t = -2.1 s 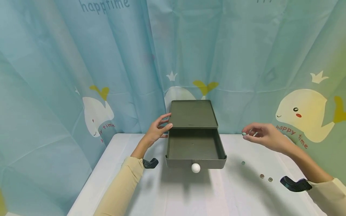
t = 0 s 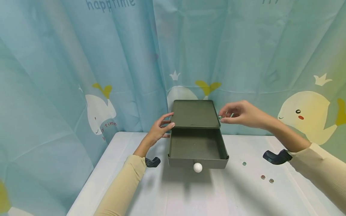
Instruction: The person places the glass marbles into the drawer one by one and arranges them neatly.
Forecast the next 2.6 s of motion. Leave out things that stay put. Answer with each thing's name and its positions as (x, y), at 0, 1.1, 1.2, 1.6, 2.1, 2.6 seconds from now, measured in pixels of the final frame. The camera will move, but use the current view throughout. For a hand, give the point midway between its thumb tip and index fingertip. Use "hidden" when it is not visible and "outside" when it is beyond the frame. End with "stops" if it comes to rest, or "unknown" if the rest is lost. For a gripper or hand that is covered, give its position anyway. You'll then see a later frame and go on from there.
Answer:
green glass marble: (220, 117) (185, 126) (184, 126) (183, 127) (182, 127) (177, 156)
right hand: (221, 120) (186, 128) (184, 129) stops

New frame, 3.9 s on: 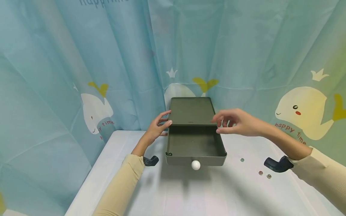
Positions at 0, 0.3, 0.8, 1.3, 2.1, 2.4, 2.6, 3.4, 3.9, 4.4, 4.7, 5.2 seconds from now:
green glass marble: (242, 160) (242, 160) (242, 160) (242, 160) (242, 160) (242, 160) (242, 160) (242, 159) (242, 160) (242, 160) (241, 160) (240, 151)
right hand: (216, 129) (223, 131) (235, 138) (240, 148) (241, 159) (241, 161) (242, 162) (243, 162) (243, 163) (243, 163) (242, 162) (241, 154)

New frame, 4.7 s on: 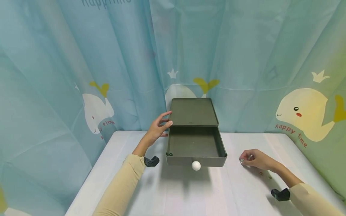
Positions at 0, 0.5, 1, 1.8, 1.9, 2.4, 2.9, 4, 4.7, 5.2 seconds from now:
green glass marble: (241, 161) (240, 152) (241, 134) (241, 119) (241, 119) (237, 118) (227, 116) (192, 117) (177, 125) (176, 126)
right hand: (242, 163) (241, 155) (242, 138) (242, 123) (242, 122) (239, 122) (228, 119) (193, 120) (178, 127) (177, 129)

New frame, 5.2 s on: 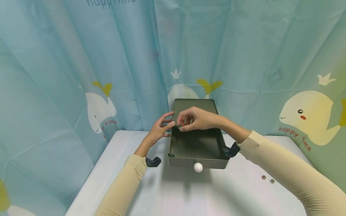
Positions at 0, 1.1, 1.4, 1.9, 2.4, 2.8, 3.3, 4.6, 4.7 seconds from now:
green glass marble: (179, 127) (177, 156) stops
right hand: (179, 129) (180, 128) (182, 128) (193, 127) (210, 125) (227, 129) (244, 138) (264, 170) (265, 172)

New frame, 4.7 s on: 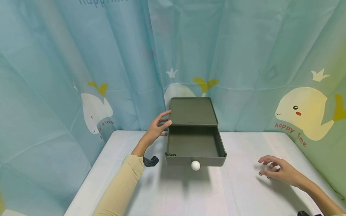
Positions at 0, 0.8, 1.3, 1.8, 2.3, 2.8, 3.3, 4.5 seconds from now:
red glass marble: (261, 173) (261, 173) (262, 175) (262, 175) (262, 174) (261, 166) (258, 158) (260, 135)
right hand: (261, 168) (262, 176) (262, 176) (263, 176) (263, 175) (262, 168) (259, 160) (260, 138)

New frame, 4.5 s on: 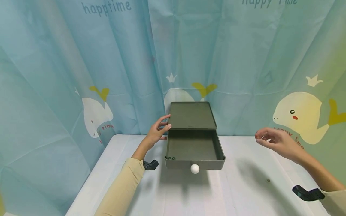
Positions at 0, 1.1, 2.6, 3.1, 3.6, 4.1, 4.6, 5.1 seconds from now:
red glass marble: (257, 137) (252, 132) (205, 119) (188, 121) (179, 130) (177, 133) stops
right hand: (257, 141) (252, 136) (205, 123) (189, 125) (179, 133) (177, 136) stops

